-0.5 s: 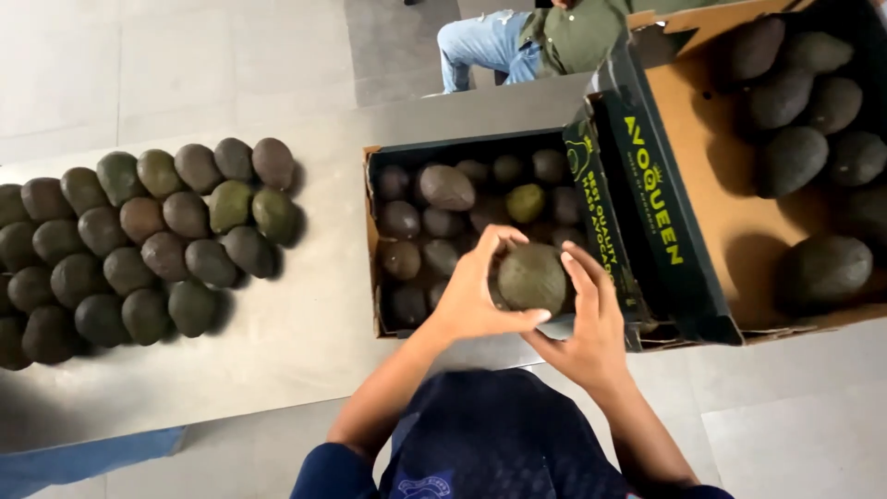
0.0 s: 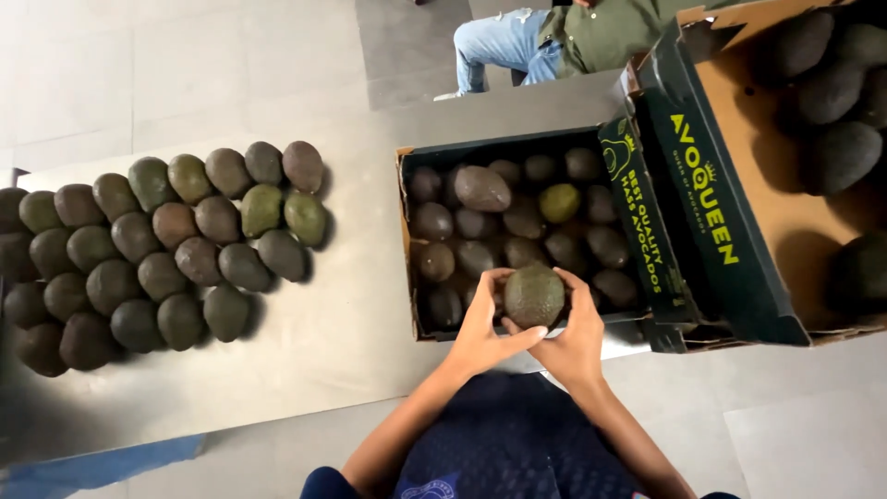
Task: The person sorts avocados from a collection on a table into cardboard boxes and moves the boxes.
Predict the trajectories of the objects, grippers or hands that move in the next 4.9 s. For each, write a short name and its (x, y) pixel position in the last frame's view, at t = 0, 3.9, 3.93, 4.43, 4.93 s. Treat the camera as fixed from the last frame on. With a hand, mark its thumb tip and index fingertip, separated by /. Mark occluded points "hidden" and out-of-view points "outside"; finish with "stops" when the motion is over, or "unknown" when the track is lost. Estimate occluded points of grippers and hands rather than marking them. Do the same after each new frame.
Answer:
left hand: (542, 332)/(516, 274) (104, 367)/(21, 370) (109, 365)/(26, 364) (307, 218)/(287, 189) outside
right hand: (508, 321)/(558, 269) (675, 245)/(746, 222) (675, 245)/(746, 221) (697, 278)/(760, 229) outside

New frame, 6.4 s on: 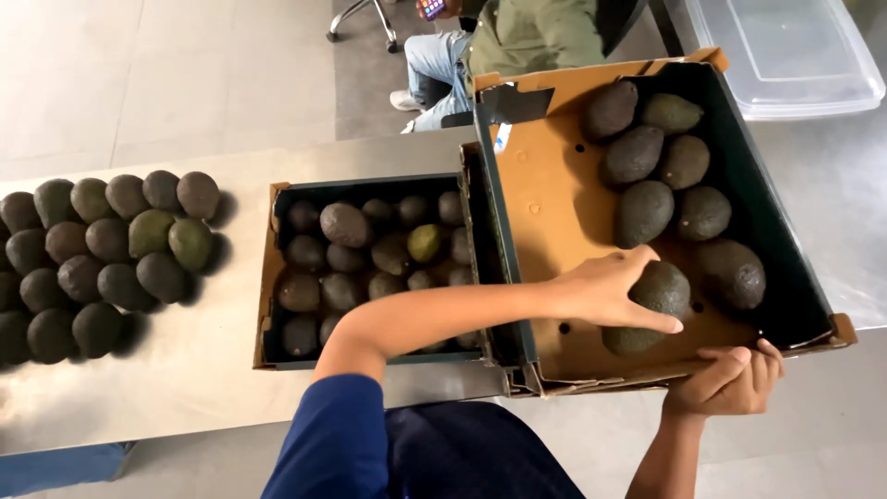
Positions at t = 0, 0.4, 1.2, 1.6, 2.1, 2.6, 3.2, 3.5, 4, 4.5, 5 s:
olive green avocado: (656, 292) (588, 285) (349, 293) (290, 311) (209, 321) (188, 255) (226, 193) (226, 184) (233, 185) (219, 190) (236, 186)
left hand: (670, 333)/(651, 262) (602, 323)/(603, 252) (358, 317)/(368, 273) (299, 324)/(311, 291) (230, 324)/(233, 307) (207, 262)/(177, 246) (249, 204)/(214, 185) (250, 195)/(215, 176) (259, 199)/(215, 170) (257, 241)/(237, 209) (257, 220)/(255, 173)
right hand: (746, 355)/(703, 350) (746, 363)/(701, 345) (465, 317)/(468, 327) (318, 324)/(328, 305) (224, 343)/(230, 320) (227, 364)/(230, 347) (227, 355)/(233, 349) (229, 353)/(233, 346) (228, 356)/(233, 348) (229, 360)/(237, 353) (230, 364)/(239, 356)

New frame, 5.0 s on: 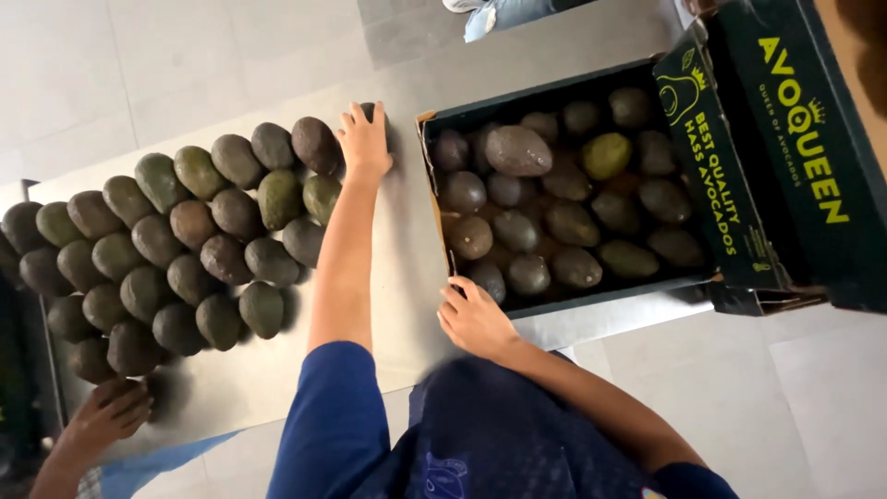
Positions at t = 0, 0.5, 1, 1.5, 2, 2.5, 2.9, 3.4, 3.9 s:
olive green avocado: (364, 122) (350, 124) (351, 125) (352, 136) stops
left hand: (387, 159)/(377, 102) (377, 149)/(353, 102) (385, 145)/(360, 100) (464, 206)/(445, 179) (455, 207)/(442, 181) (455, 208)/(447, 184) (454, 209)/(446, 185) (454, 210)/(445, 186) (495, 219)/(485, 200)
right hand: (442, 320)/(447, 310) (443, 324)/(447, 310) (445, 325)/(449, 312) (457, 343)/(448, 313) (591, 302)/(604, 277) outside outside outside outside

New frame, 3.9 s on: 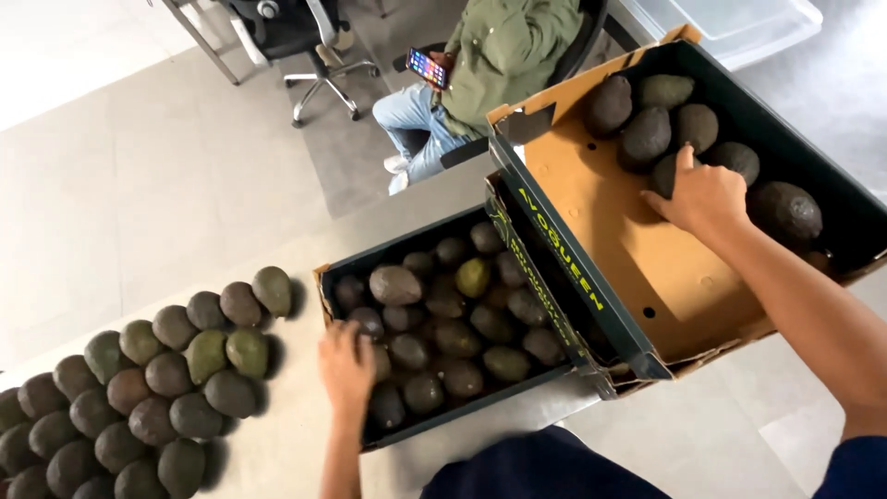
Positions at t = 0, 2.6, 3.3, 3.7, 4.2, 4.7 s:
dark gray-green avocado: (672, 175) (557, 339) (334, 423) (281, 404) (273, 323) (274, 320)
right hand: (645, 200)/(689, 143) (573, 347)/(563, 300) (321, 450)/(335, 384) (286, 468)/(301, 409) (327, 455)/(338, 423) (331, 438)/(341, 410)

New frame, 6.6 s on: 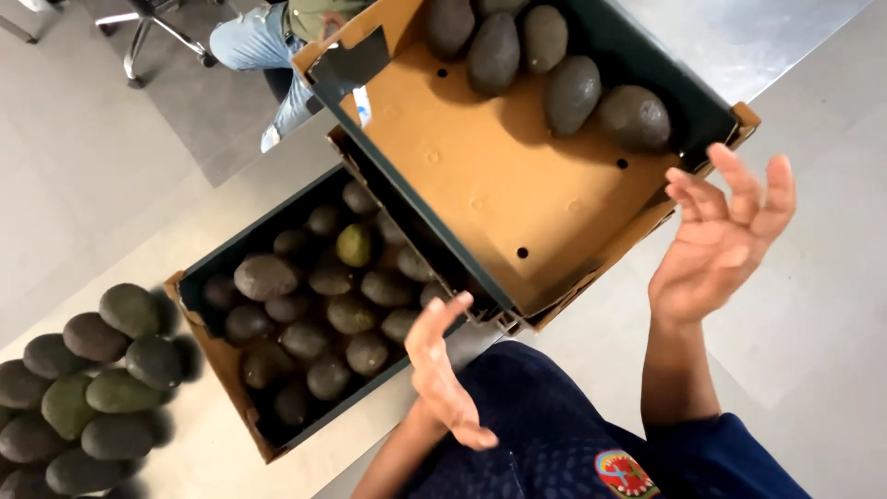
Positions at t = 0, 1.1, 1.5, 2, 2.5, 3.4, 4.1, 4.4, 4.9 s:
large dark brown avocado: (635, 118) (624, 128) (613, 138) (531, 199) (388, 361) (297, 452) (281, 459) (281, 441) (264, 451)
left hand: (500, 417)/(439, 342) (556, 316)/(545, 296) (528, 339)/(516, 316) (463, 380)/(441, 354) (417, 431)/(352, 394) (340, 467)/(268, 428) (322, 466)/(266, 433) (303, 432)/(274, 426) (273, 441)/(254, 447)
right hand: (729, 254)/(777, 164) (611, 164)/(624, 108) (592, 176)/(603, 112) (512, 231)/(524, 157) (396, 399)/(372, 301) (286, 478)/(293, 411) (276, 488)/(282, 418) (320, 413)/(315, 388) (351, 419)/(344, 384)

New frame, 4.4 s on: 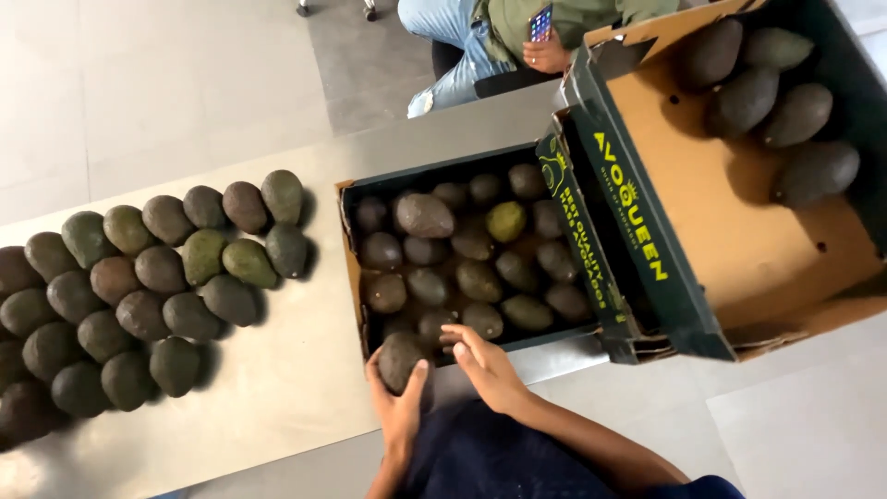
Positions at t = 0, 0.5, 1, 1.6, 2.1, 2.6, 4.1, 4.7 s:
large dark brown avocado: (401, 362) (381, 365) (376, 368) (244, 396) (124, 428) (112, 430) hidden hidden
left hand: (422, 363)/(391, 347) (393, 358)/(366, 357) (372, 367)/(358, 353) (242, 393)/(238, 386) (146, 417)/(103, 426) (141, 422)/(85, 427) (456, 275)/(438, 251) (764, 145)/(774, 103)
right hand: (455, 351)/(447, 329) (459, 371)/(462, 337) (466, 327)/(472, 316) (472, 307)/(483, 309) (476, 303)/(488, 310) (481, 302)/(492, 309) (492, 336)/(504, 316) (748, 315)/(759, 308)

